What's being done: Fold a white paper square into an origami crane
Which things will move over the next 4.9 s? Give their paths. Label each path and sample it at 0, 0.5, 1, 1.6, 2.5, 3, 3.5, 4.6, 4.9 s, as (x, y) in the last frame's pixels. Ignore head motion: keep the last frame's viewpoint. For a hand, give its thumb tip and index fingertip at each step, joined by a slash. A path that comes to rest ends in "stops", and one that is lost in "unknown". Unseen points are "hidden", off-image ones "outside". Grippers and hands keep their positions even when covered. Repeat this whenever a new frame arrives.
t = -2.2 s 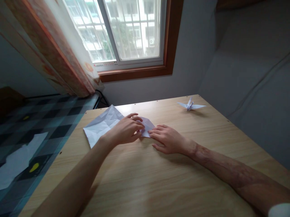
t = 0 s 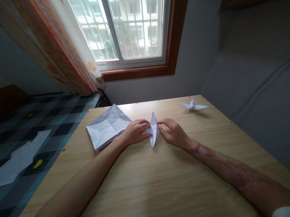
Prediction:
partly folded white origami paper: (154, 130) (154, 131) (155, 131) (156, 133) (159, 134) (156, 126) (157, 127) (155, 128) (156, 129)
left hand: (152, 135)/(152, 129) (153, 133)/(153, 130) (153, 138)/(156, 131) (153, 142)/(162, 128) (156, 150)/(168, 135) (149, 132)/(154, 129) (154, 134)/(156, 132) (151, 131)/(152, 124) (152, 132)/(157, 124)
right hand: (161, 128)/(157, 125) (157, 132)/(154, 132) (161, 128)/(156, 128) (163, 125)/(156, 121) (165, 122)/(162, 121) (166, 123)/(163, 123) (163, 129)/(159, 126) (160, 129)/(157, 120) (159, 130)/(152, 123)

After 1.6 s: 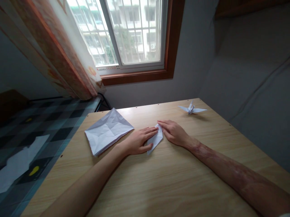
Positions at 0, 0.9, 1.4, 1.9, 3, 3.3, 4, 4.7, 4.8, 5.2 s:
partly folded white origami paper: (155, 137) (158, 138) (155, 130) (156, 131) (155, 132) (155, 133) stops
left hand: (153, 146)/(161, 132) (156, 154)/(168, 139) (148, 136)/(154, 133) (154, 139)/(155, 136) (151, 135)/(152, 128) (152, 136)/(156, 128) (154, 137)/(156, 128) (153, 137)/(155, 128) (151, 134)/(154, 127) (153, 138)/(155, 136)
right hand: (163, 129)/(156, 125) (165, 125)/(161, 125) (166, 126)/(163, 127) (163, 133)/(158, 130) (160, 133)/(157, 124) (159, 134)/(152, 127) (158, 137)/(152, 126) (158, 141)/(153, 129) (158, 140)/(154, 131) (163, 135)/(161, 134)

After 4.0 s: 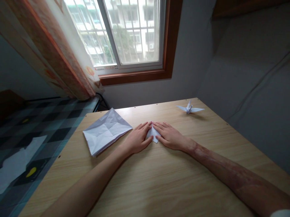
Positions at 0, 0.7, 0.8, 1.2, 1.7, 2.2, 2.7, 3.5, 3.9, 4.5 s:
left hand: (152, 137)/(154, 127) (151, 136)/(153, 128) (149, 134)/(152, 127) (152, 138)/(153, 135) (152, 135)/(152, 136) (152, 137)/(151, 137) (150, 134)/(149, 128) (143, 128)/(141, 128) (151, 138)/(154, 130) (148, 127)/(148, 129)
right hand: (156, 136)/(150, 126) (156, 141)/(151, 129) (156, 140)/(153, 131) (162, 134)/(159, 133) (159, 137)/(157, 135) (158, 135)/(157, 136) (160, 130)/(159, 127) (157, 144)/(148, 136) (157, 136)/(152, 132) (162, 126)/(159, 122)

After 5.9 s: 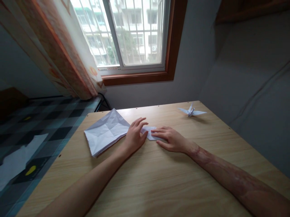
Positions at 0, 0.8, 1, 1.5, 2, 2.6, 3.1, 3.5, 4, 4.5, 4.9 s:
left hand: (146, 131)/(148, 125) (152, 136)/(151, 137) (150, 134)/(151, 136) (150, 139)/(156, 138) (152, 138)/(155, 135) (152, 136)/(155, 135) (152, 140)/(153, 137) (150, 141)/(154, 136) (152, 137)/(152, 139) (151, 136)/(153, 137) (152, 137)/(155, 138)
right hand: (157, 142)/(150, 136) (158, 136)/(159, 137) (160, 134)/(158, 134) (161, 133)/(158, 135) (161, 139)/(157, 140) (162, 139)/(155, 139) (159, 141)/(155, 138) (158, 141)/(155, 139) (157, 137)/(157, 139) stops

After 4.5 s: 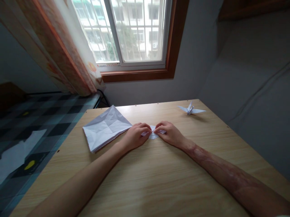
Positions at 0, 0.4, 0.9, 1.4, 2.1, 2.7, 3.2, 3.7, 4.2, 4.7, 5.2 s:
partly folded white origami paper: (153, 132) (154, 132) (154, 132) (153, 134) (153, 135) (154, 137) (154, 137) (157, 138) (155, 135) (154, 130) (154, 134)
left hand: (150, 133)/(152, 135) (151, 134)/(154, 135) (146, 135)/(155, 135) (152, 133)/(149, 134) (152, 139)/(152, 131) (153, 141)/(151, 131) (153, 141)/(151, 133) (153, 140)/(150, 132) (152, 139)/(150, 128) (151, 133)/(151, 132) (149, 141)/(153, 138)
right hand: (157, 133)/(154, 134) (157, 133)/(155, 135) (157, 133)/(156, 128) (157, 133)/(154, 133) (156, 136)/(156, 136) (156, 134)/(156, 135) (156, 135)/(154, 134) (157, 132)/(158, 127) (157, 135)/(157, 135) (158, 132)/(158, 134) (159, 139)/(158, 138)

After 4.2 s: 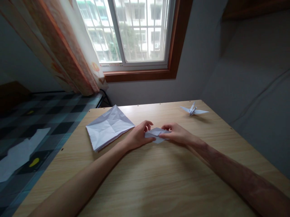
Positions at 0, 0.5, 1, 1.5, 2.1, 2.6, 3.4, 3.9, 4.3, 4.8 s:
left hand: (155, 139)/(152, 128) (153, 133)/(153, 132) (152, 141)/(155, 138) (155, 140)/(154, 141) (152, 137)/(156, 139) (150, 135)/(155, 137) (153, 137)/(155, 137) (152, 137)/(154, 139) (152, 138)/(154, 136) (152, 140)/(155, 141)
right hand: (160, 135)/(160, 135) (160, 132)/(161, 134) (161, 139)/(160, 138) (158, 141)/(161, 141) (160, 135)/(159, 137) (163, 136)/(160, 137) (161, 140)/(156, 137) (158, 136)/(157, 138) (158, 134)/(155, 134) (158, 133)/(155, 132)

